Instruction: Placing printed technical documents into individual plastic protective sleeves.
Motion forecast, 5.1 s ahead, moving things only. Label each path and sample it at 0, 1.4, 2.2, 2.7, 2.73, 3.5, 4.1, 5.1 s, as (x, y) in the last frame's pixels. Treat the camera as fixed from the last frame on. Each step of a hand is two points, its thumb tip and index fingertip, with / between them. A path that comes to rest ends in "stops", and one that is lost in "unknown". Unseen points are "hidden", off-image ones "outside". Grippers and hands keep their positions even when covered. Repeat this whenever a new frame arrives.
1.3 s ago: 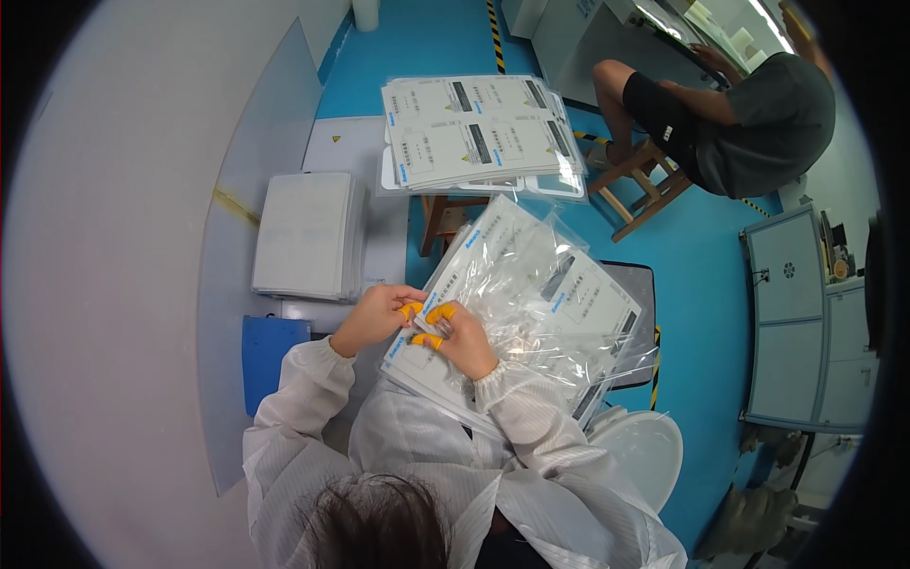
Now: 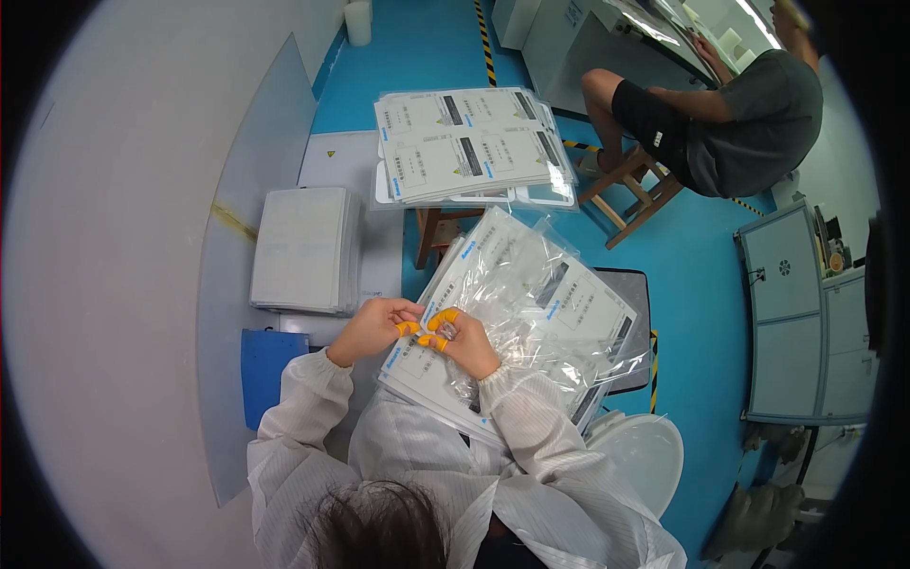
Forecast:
white printed label sheet: (529, 303) (526, 293) (494, 313) (441, 277) (435, 261) (446, 170) (453, 182) (444, 173)
white printed label sheet: hidden hidden (565, 360) (565, 360) (565, 360) (565, 360) (565, 360) (506, 367)
bunch of clear plastic film: (529, 319) (564, 313) (617, 315) (692, 372) (694, 379) (656, 544) (618, 549) (558, 556)
left hand: (412, 329)/(423, 314) (424, 323)/(436, 311) (417, 298)/(430, 276) (313, 250)/(319, 230) (308, 246)/(312, 226) (352, 193)/(349, 182) (355, 216)/(344, 197) (386, 394)/(389, 367)
right hand: (433, 336)/(437, 325) (528, 309)/(522, 306) (613, 317)/(605, 319) (737, 414)/(728, 418) (738, 421)/(729, 426) (717, 496)/(703, 501) (619, 468)/(627, 462) (662, 421)/(665, 426)

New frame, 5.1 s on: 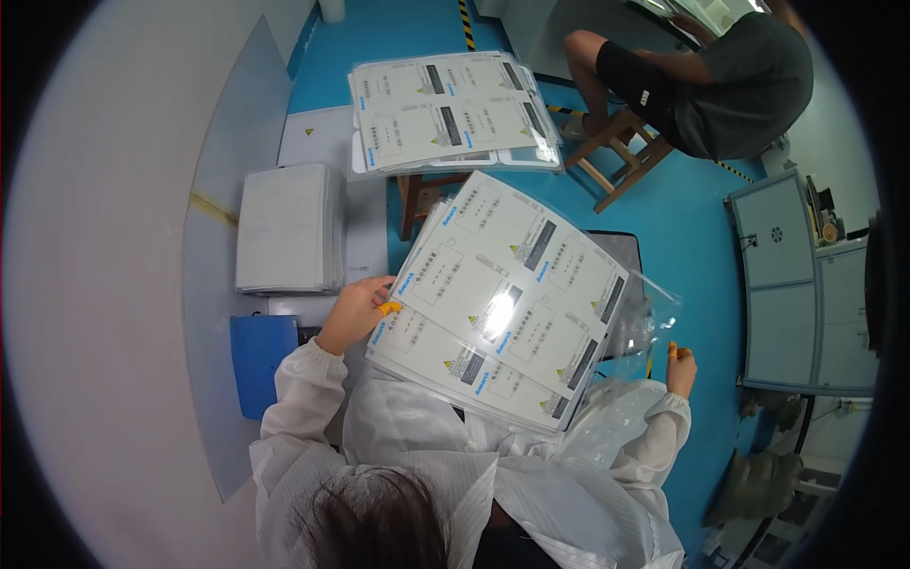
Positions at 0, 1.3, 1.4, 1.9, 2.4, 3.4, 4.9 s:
white printed label sheet: (512, 282) (511, 284) (504, 283) (507, 261) (517, 264) (528, 274) (440, 104)
bunch of clear plastic film: (637, 356) (584, 420) (579, 420) (579, 420) (579, 420) hidden hidden
bunch of clear plastic film: hidden hidden hidden hidden hidden (494, 273) (627, 333)
left hand: (390, 311)/(393, 282) (396, 304)/(396, 272) (393, 297)/(392, 272) (395, 262)/(399, 260) (405, 278)/(402, 281) (442, 261)/(451, 239) (350, 121)/(346, 114)
right hand: (670, 345)/(673, 353) (590, 418)/(593, 413) (617, 409)/(622, 407) (490, 297)/(491, 276) (433, 281)/(441, 272) (528, 275)/(522, 271) (649, 317)/(634, 309)

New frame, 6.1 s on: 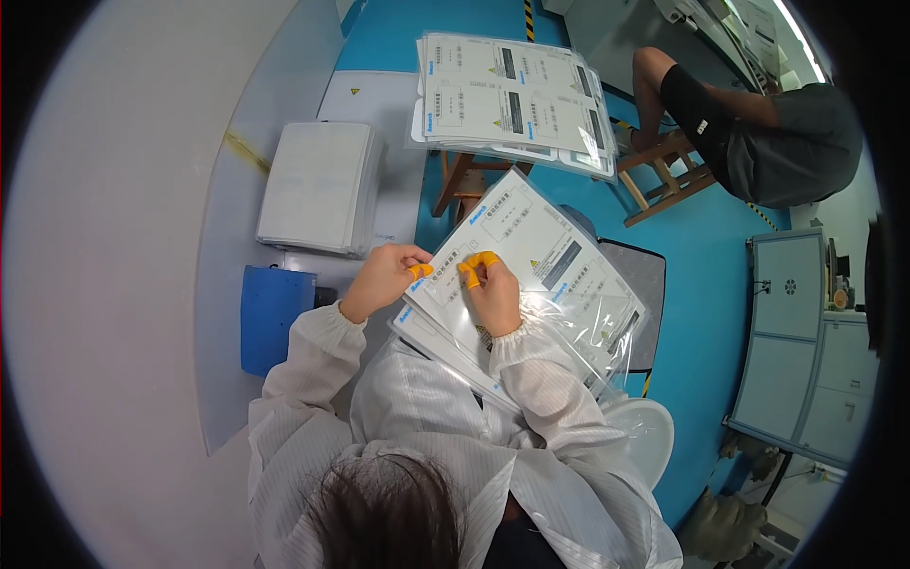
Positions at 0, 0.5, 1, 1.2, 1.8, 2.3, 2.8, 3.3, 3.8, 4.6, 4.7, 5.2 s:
white printed label sheet: (526, 282) (527, 277) (513, 292) (506, 193) (506, 91) (515, 89) stops
white printed label sheet: hidden hidden hidden (529, 292) (529, 292) (529, 292) (527, 279) (530, 279) (533, 278) (542, 272) (543, 272) (555, 284)
bunch of clear plastic film: (572, 330) (583, 316) (618, 346) (651, 320) (650, 384) (599, 333) (568, 327) (564, 332) (569, 336) (583, 311) stops
left hand: (424, 274)/(429, 263) (420, 270)/(432, 259) (437, 227)/(451, 214) (390, 165)/(403, 152) (420, 86)/(420, 79) (429, 137)/(435, 129) (421, 263)/(429, 249) (420, 270)/(430, 256) (424, 271)/(432, 255) (418, 280)/(436, 253) (414, 284)/(433, 257) (456, 272)/(471, 258)
right hand: (456, 277)/(472, 269) (567, 258)/(560, 256) (637, 283)/(621, 296) (697, 372)/(689, 379) (718, 438)/(707, 438) (506, 308)/(496, 303) (429, 300)/(443, 284) (425, 304)/(443, 287) (449, 291)/(453, 287) (568, 265)/(560, 257) (576, 269)/(567, 261) (555, 286)/(547, 280)

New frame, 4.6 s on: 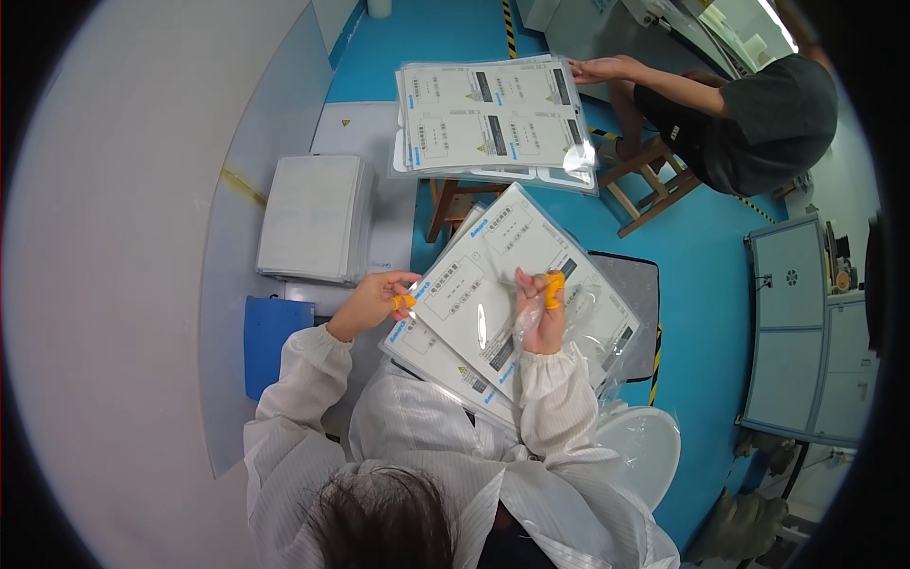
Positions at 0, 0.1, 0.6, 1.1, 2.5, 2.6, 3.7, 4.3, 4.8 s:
white printed label sheet: (520, 290) (522, 290) (531, 301) (487, 262) (467, 232) (467, 232) hidden hidden hidden
white printed label sheet: hidden hidden hidden (573, 368) (573, 368) (519, 350) (527, 355) (521, 355) (511, 329)
bunch of clear plastic film: (566, 324) (566, 321) (563, 326) (663, 362) (537, 455) (538, 437) (544, 417) (566, 411) (647, 395)
left hand: (404, 306)/(420, 279) (401, 310)/(418, 283) (438, 296)/(452, 282) (336, 250)/(345, 237) (384, 380)/(396, 366) (393, 399)/(403, 385) (398, 395)/(406, 378) (426, 366)/(439, 349) (393, 296)/(408, 290)
right hand: (547, 281)/(539, 274) (556, 284)/(546, 277) (535, 303)/(527, 297) (725, 389)/(718, 396) (492, 462)/(486, 442) (433, 444)/(440, 428) (438, 405)/(437, 396) (556, 381)/(545, 383) (696, 430)/(688, 433)

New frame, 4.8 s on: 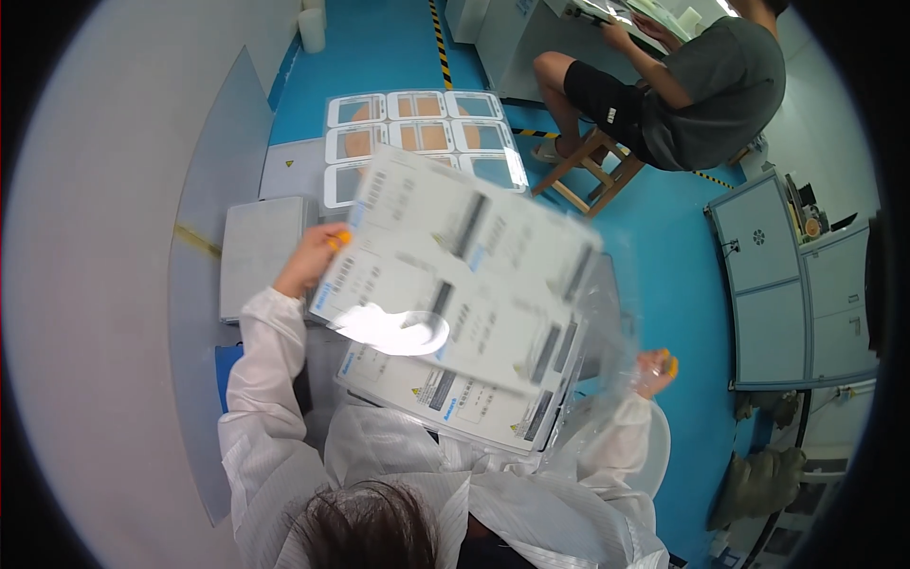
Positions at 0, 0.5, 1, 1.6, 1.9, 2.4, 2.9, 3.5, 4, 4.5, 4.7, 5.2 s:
white printed label sheet: (455, 273) (417, 154) (412, 156) (412, 156) (412, 156) (412, 156) (412, 156) (412, 156) (412, 156) hidden hidden hidden
white printed label sheet: (448, 395) (448, 395) (448, 395) (421, 366) (432, 365) (440, 361) (445, 355) (444, 347) (457, 340) (362, 188) (380, 155) (397, 169)
bunch of clear plastic film: (609, 334) (639, 397) (547, 383) (522, 360) (506, 371) (506, 369) (506, 362) (526, 357) (530, 353) (635, 348) (632, 354) (620, 367)
left hand: (346, 241)/(358, 237) (326, 177)/(332, 169) (334, 278)/(343, 265) (350, 359)/(355, 341) (360, 357)/(366, 341) (353, 360)/(362, 342) (354, 360)/(361, 341) (348, 347)/(358, 332) (376, 326)/(386, 310) (263, 237)/(268, 221) (290, 210)/(293, 197) (318, 194)/(319, 189)
right hand: (670, 359)/(662, 363) (715, 435)/(710, 421) (586, 399)/(568, 372) (410, 346)/(417, 337) (373, 405)/(389, 381) (371, 395)/(383, 376) (375, 383)/(383, 373) (482, 317)/(474, 315) (500, 318)/(485, 318) (694, 390)/(692, 386) (687, 404)/(684, 397) (705, 419)/(701, 404)

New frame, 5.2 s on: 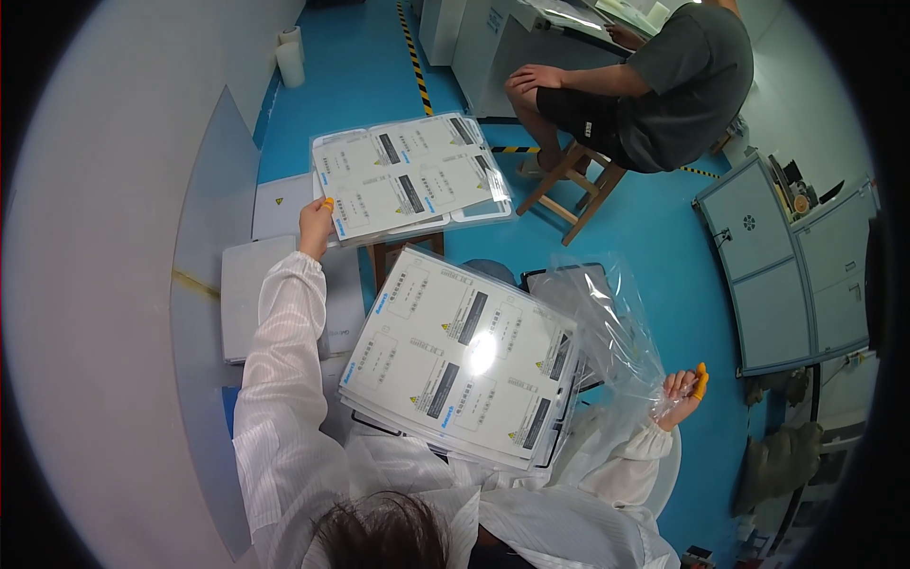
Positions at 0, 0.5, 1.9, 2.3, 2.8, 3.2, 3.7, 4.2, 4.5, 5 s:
white printed label sheet: (462, 353) (462, 353) (469, 326) (473, 321) stops
bunch of clear plastic film: (619, 339) (530, 338) (504, 328) stops
left hand: (329, 201)/(328, 197) (347, 319)/(352, 308) (365, 356)/(369, 330) (364, 372)/(370, 331) (365, 372)/(375, 332) (362, 373)/(372, 330) (364, 369)/(371, 328) (364, 371)/(375, 329) (366, 371)/(375, 329) (354, 346)/(354, 320)
right hand: (707, 378)/(700, 363) (455, 369)/(450, 360) (384, 368)/(397, 352) (391, 358)/(396, 345) (392, 353)/(399, 341) (394, 358)/(395, 347) (393, 356)/(396, 346) (390, 361)/(391, 353) (391, 365)/(390, 358) (394, 357)/(396, 351)

